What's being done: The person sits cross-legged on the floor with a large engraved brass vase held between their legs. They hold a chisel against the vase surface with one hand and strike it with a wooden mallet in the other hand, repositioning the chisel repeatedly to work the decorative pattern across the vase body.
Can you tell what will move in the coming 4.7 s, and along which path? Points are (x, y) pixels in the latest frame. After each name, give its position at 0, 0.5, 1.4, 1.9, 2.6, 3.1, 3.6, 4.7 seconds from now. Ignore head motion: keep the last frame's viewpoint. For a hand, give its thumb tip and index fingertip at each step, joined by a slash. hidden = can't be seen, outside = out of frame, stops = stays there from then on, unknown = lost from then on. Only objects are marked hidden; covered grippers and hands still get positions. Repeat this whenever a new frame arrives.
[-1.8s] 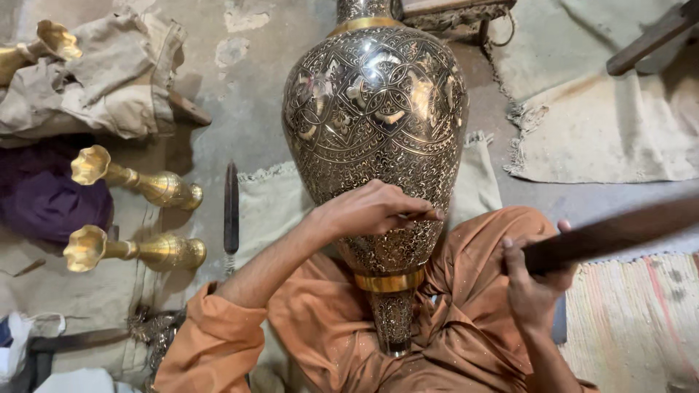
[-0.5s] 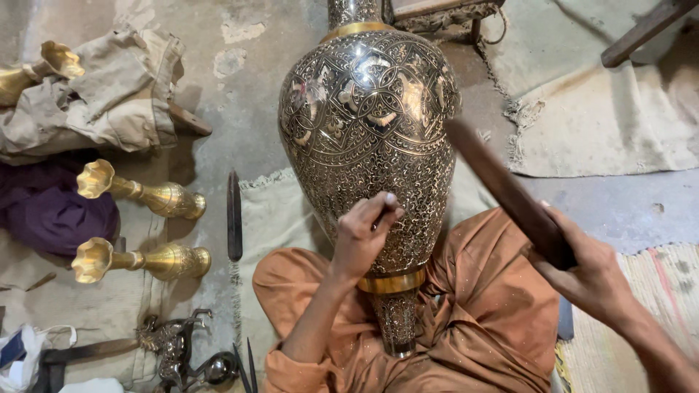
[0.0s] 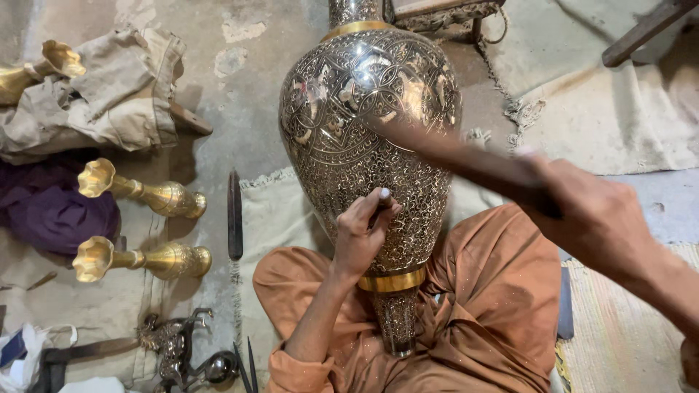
wooden mallet stick: (470, 164) (473, 158) (448, 160) (445, 170) (464, 180) (484, 196) (483, 198) (528, 183)
small metal chisel: (380, 207) (380, 206) (384, 202) (388, 203) (395, 200) (407, 203) (411, 196) (414, 202)
left hand: (395, 208)/(391, 195) (396, 209)/(391, 196) (395, 209)/(393, 193) (392, 208)/(394, 192) (395, 210)/(400, 187) (408, 216)/(414, 193) (409, 212)/(418, 186) (407, 216)/(420, 191)
right hand: (529, 194)/(528, 153) (499, 185)/(498, 139) (483, 191)/(480, 143) (490, 190)/(494, 157) (480, 197)/(499, 171) (509, 234)/(527, 195) (524, 236)/(534, 198) (515, 215)/(558, 180)

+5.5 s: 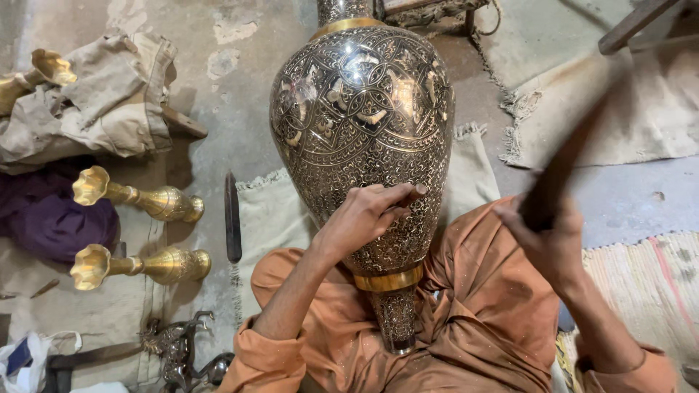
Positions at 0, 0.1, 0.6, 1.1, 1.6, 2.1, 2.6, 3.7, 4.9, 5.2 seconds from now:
wooden mallet stick: (570, 153) (468, 186) (623, 145) (543, 168) (471, 188) (515, 174) (503, 191) (526, 183) (531, 196) (520, 199)
small metal chisel: (413, 195) (412, 197) (413, 196) (416, 195) (416, 197) (417, 202) (409, 198) (312, 202) (291, 265) (314, 235)
left hand: (405, 212)/(419, 189) (405, 211)/(418, 190) (404, 210)/(418, 186) (405, 210)/(416, 188) (401, 209)/(422, 192) (406, 214)/(423, 190) (412, 211)/(413, 185) (328, 202)/(322, 199) (301, 266)/(292, 253) (329, 239)/(324, 231)
right hand: (507, 206)/(540, 170) (510, 210)/(526, 177) (523, 197)/(557, 168) (523, 196)/(557, 169) (498, 219)/(513, 188) (500, 226)/(523, 190) (534, 231)/(544, 196) (523, 230)/(544, 202) (510, 232)/(525, 229) (506, 235)/(524, 226)

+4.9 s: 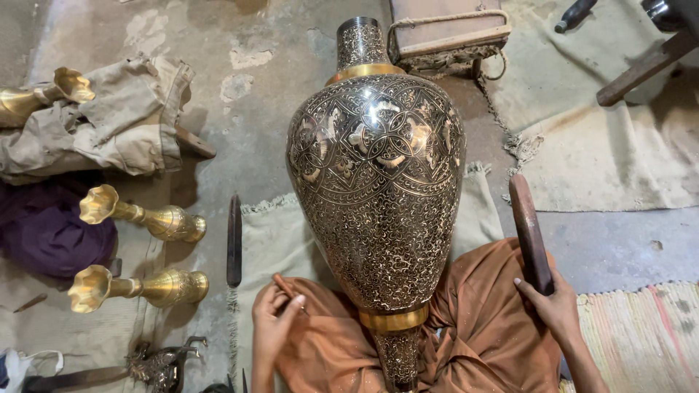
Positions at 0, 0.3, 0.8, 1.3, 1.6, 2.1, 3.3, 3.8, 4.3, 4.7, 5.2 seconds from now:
wooden mallet stick: (531, 235) (520, 237) (571, 213) (536, 207) (494, 208) (426, 212) (416, 217) (427, 217) (427, 218) (423, 219) (418, 220)
small metal chisel: (288, 290) (315, 262) (382, 225) (385, 225) (390, 232) (386, 239) (385, 247) stops
left hand: (299, 292)/(291, 279) (331, 267)/(326, 259) (398, 229)/(389, 212) (403, 222)/(400, 213) (405, 224)/(400, 218) (401, 227)/(396, 222) (399, 232)/(393, 221) (398, 230)/(394, 225) (396, 230)/(394, 222) (395, 233)/(392, 226) (395, 234)/(392, 228)
right hand: (510, 270)/(525, 266) (506, 272)/(524, 264) (555, 279)/(569, 248) (540, 284)/(555, 250) (583, 242)/(553, 201) (526, 229)/(511, 187) (527, 220)/(511, 183) (529, 220)/(495, 191) (530, 212)/(493, 184) (527, 204)/(490, 176) (514, 217)/(482, 179)

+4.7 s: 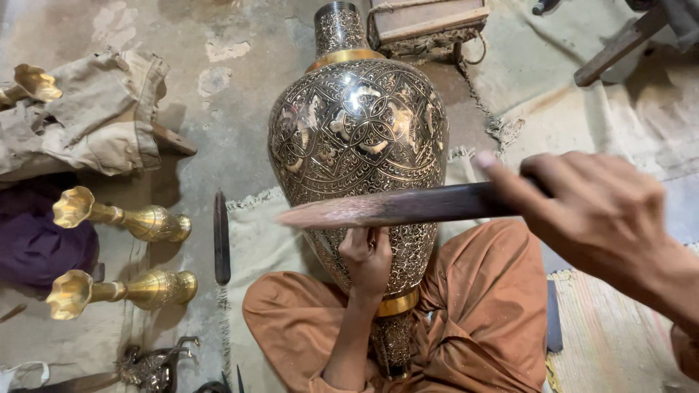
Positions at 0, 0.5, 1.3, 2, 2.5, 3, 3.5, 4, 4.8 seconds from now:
wooden mallet stick: (410, 205) (405, 207) (396, 200) (383, 200) (389, 211) (400, 215) (389, 201) (424, 214) (525, 186)
small metal chisel: (371, 237) (372, 235) (371, 235) (370, 237) (371, 241) (371, 241) (371, 237) (369, 240) (386, 196)
left hand: (383, 222)/(380, 215) (384, 223)/(380, 217) (384, 223)/(378, 220) (381, 225)/(377, 217) (380, 225)/(374, 218) (384, 222)/(382, 219) (386, 223)/(381, 222) (380, 217)/(378, 212) (396, 204)/(395, 174)
right hand: (511, 185)/(474, 159) (499, 199)/(466, 163) (499, 193)/(467, 158) (507, 197)/(479, 162) (498, 197)/(476, 163) (498, 197)/(462, 169) (493, 192)/(464, 155) (523, 203)/(483, 181) (544, 225)/(566, 198)

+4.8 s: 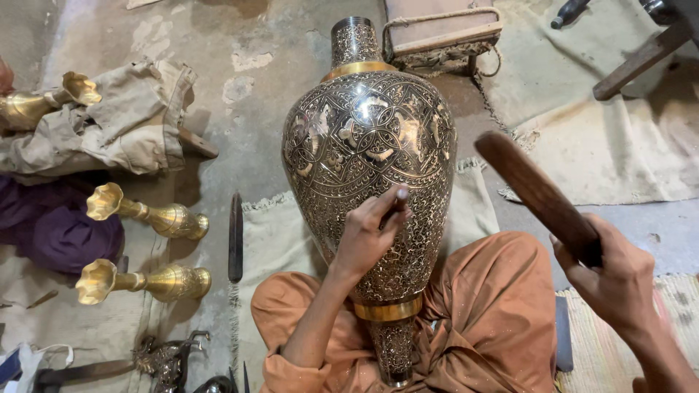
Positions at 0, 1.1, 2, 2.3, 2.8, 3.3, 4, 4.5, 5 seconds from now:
wooden mallet stick: (538, 199) (481, 179) (495, 182) (483, 177) (474, 162) (498, 169) (489, 168) (507, 132) (438, 177)
small metal chisel: (395, 203) (404, 196) (389, 190) (400, 191) (399, 192) (398, 191) (400, 189) (404, 189) (403, 194)
right hand: (557, 239)/(580, 213) (527, 203)/(536, 171) (539, 224)/(546, 182) (546, 198)/(542, 167) (524, 184)/(537, 149) (508, 183)/(526, 155) (505, 188)/(519, 151) (512, 175)/(537, 137) (503, 187)/(502, 168)

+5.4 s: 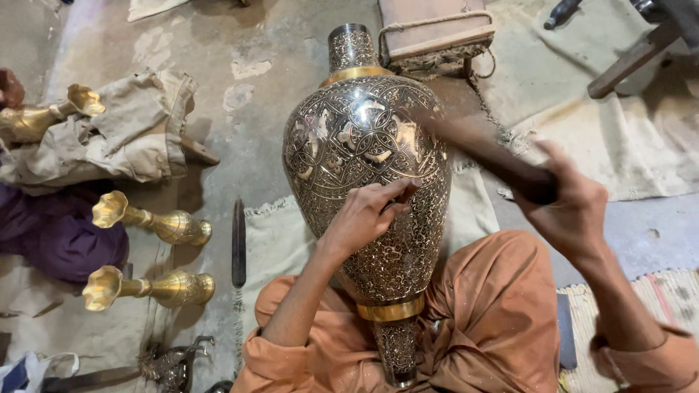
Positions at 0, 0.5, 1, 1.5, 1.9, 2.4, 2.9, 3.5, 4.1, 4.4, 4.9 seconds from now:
wooden mallet stick: (486, 156) (446, 176) (478, 173) (448, 182) (477, 178) (491, 183) (517, 146) (445, 190) (442, 194) (439, 199) (458, 195)
small metal chisel: (407, 191) (409, 192) (401, 195) (400, 195) (401, 196) (388, 211) (390, 212) (394, 210) (397, 210) (395, 213) (388, 215)
left hand: (404, 208)/(413, 175) (405, 207)/(415, 180) (402, 212)/(405, 186) (398, 210)/(407, 192) (397, 211)/(405, 188) (397, 222)/(397, 202) (400, 222)/(399, 201) (396, 220)/(402, 204) (399, 219)/(406, 200) (399, 219)/(406, 200) (397, 222)/(397, 210)
right hand: (501, 186)/(517, 150) (503, 196)/(503, 165) (528, 210)/(528, 167) (519, 201)/(507, 166) (515, 203)/(525, 166) (527, 222)/(543, 179) (548, 185)/(574, 160) (517, 195)/(499, 168) (506, 207)/(495, 175) (502, 218)/(493, 183) (529, 214)/(511, 181)

